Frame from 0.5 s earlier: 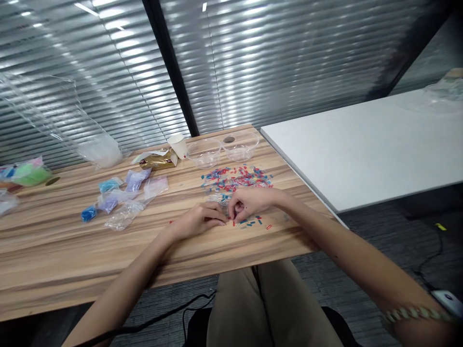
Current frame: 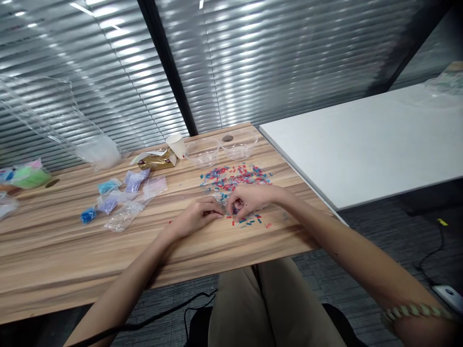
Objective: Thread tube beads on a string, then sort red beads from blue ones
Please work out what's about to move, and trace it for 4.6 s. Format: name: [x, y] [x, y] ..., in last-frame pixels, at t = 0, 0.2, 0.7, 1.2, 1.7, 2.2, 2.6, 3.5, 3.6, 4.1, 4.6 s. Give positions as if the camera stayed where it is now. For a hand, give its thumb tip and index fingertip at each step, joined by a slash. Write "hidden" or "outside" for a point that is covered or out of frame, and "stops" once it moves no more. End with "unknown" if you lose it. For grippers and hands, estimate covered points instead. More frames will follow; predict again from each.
red tube bead: [233, 223] [233, 223] [230, 221] [227, 222] [229, 224] [228, 222] [226, 222] [226, 222] [226, 222] [215, 225] [189, 223]
left hand: [223, 215]/[227, 218] [221, 213]/[226, 215] [225, 221]/[229, 221] [228, 227]/[229, 225] [229, 226]/[230, 225] [226, 225]/[231, 225] [225, 226]/[229, 225] [226, 224]/[229, 224] [226, 225]/[229, 225] [217, 224]/[217, 227] [190, 223]/[190, 224]

